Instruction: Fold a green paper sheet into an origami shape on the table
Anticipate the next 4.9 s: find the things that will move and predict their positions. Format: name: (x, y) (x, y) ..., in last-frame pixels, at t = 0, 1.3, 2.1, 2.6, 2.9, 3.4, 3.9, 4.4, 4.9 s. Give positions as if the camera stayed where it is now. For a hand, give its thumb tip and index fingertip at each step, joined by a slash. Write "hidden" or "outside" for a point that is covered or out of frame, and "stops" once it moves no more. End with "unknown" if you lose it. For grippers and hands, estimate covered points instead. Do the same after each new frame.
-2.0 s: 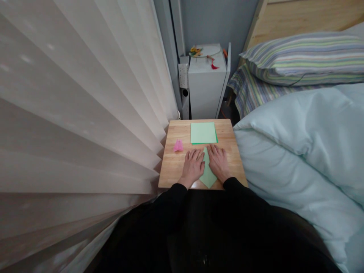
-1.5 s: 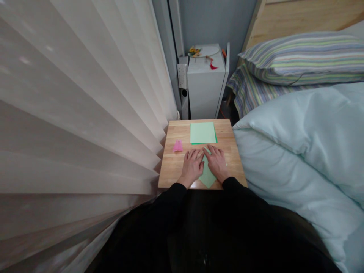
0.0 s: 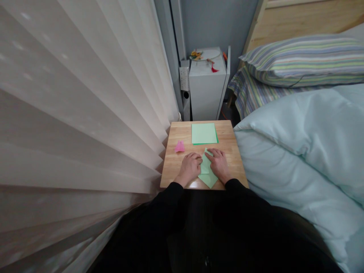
light green origami paper sheet: (207, 171) (206, 171) (206, 170) (209, 166) (209, 170) (207, 164) (210, 178) (211, 175) (212, 175)
left hand: (198, 164)/(204, 163) (202, 167)/(204, 159) (198, 160)/(200, 162) (193, 155)/(199, 151) (194, 157)/(201, 155) (200, 160)/(207, 150) (203, 164)/(206, 161) (209, 167)/(210, 167) (208, 162)/(210, 160)
right hand: (212, 160)/(204, 154) (210, 165)/(205, 159) (212, 161)/(215, 151) (218, 156)/(218, 159) (215, 156)/(214, 159) (217, 159)/(208, 154) (214, 160)/(210, 161) (214, 161)/(210, 163) (214, 156)/(214, 156)

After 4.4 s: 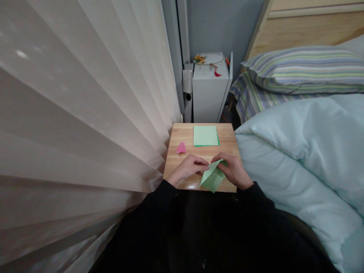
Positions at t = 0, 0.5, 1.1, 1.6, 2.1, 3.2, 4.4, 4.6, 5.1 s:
light green origami paper sheet: (213, 176) (214, 176) (220, 179) (218, 167) (215, 172) (209, 168) (205, 162) (207, 161) (208, 167)
left hand: (211, 169)/(212, 168) (211, 164)/(213, 162) (211, 164)/(210, 164) (208, 157)/(205, 157) (210, 161)/(207, 161) (211, 158)/(210, 157) (210, 157)/(211, 159) stops
right hand: (216, 163)/(212, 164) (217, 158)/(216, 158) (214, 161)/(215, 161) (226, 149)/(222, 153) (216, 157)/(219, 159) (214, 157)/(216, 158) (214, 160)/(213, 163) stops

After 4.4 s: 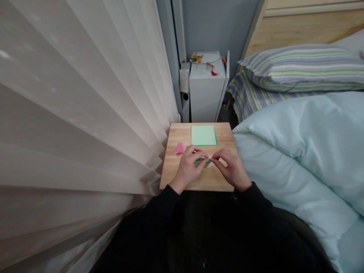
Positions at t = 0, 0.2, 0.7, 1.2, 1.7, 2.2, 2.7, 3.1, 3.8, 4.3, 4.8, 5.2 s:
light green origami paper sheet: (203, 162) (205, 162) (206, 167) (205, 173) (206, 166) (205, 171) (206, 160) (206, 160) (206, 162) (206, 167) (200, 160) (206, 164)
left hand: (208, 158)/(209, 159) (208, 158)/(209, 160) (208, 157)/(208, 161) (206, 158)/(207, 160) (206, 158)/(208, 162) (206, 158)/(207, 161) (202, 153)/(200, 152) (203, 153)/(202, 156) (206, 155)/(204, 157) (209, 161)/(208, 164) (197, 151)/(196, 154) (204, 155)/(203, 157)
right hand: (212, 160)/(211, 163) (211, 161)/(211, 163) (211, 160)/(213, 162) (211, 160)/(214, 163) (211, 161)/(211, 162) (212, 161)/(213, 162) (218, 156)/(217, 157) (217, 156)/(217, 160) (215, 158)/(216, 160) (210, 162)/(213, 166) (222, 152)/(224, 157) (215, 156)/(217, 158)

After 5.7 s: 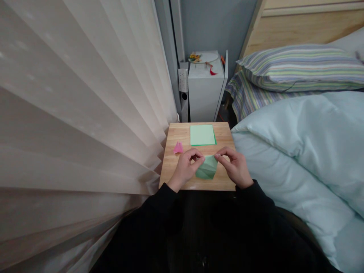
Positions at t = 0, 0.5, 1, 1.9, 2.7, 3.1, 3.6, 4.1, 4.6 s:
light green origami paper sheet: (207, 168) (207, 173) (211, 168) (205, 153) (203, 172) (201, 174) (201, 174) (199, 172) (202, 171)
left hand: (204, 158)/(202, 161) (201, 153)/(202, 155) (204, 159)/(203, 161) (198, 152)/(195, 156) (198, 161)/(198, 161) (200, 164)/(202, 160) (201, 164)/(201, 155) (189, 168)/(196, 159) (198, 170)/(203, 161)
right hand: (216, 154)/(218, 159) (216, 153)/(217, 157) (213, 155)/(214, 154) (201, 172)/(201, 174) (211, 167)/(210, 161) (207, 174)/(201, 164) (202, 179)/(202, 163) (202, 188)/(203, 163) (202, 174)/(202, 162)

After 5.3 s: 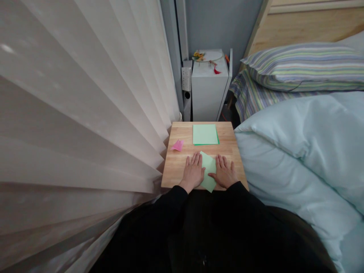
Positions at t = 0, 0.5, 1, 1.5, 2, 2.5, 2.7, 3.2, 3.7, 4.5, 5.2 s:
right hand: (210, 171)/(216, 158) (217, 162)/(219, 160) (211, 174)/(206, 162) (214, 175)/(205, 164) (217, 176)/(204, 166) (215, 174)/(204, 166) (214, 174)/(204, 167) (214, 174)/(204, 164) stops

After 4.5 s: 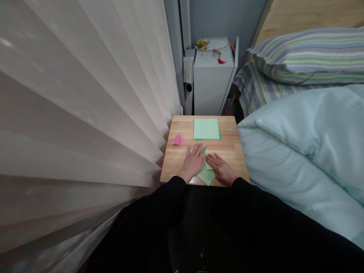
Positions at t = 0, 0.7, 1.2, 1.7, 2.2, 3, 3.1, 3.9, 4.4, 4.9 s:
right hand: (215, 169)/(203, 159) (216, 168)/(203, 160) (215, 169)/(203, 161) (215, 168)/(204, 159) (215, 169)/(203, 159) (208, 161)/(205, 151) (208, 161)/(204, 151) (209, 163)/(203, 151) (209, 163)/(204, 151) (209, 159)/(205, 148)

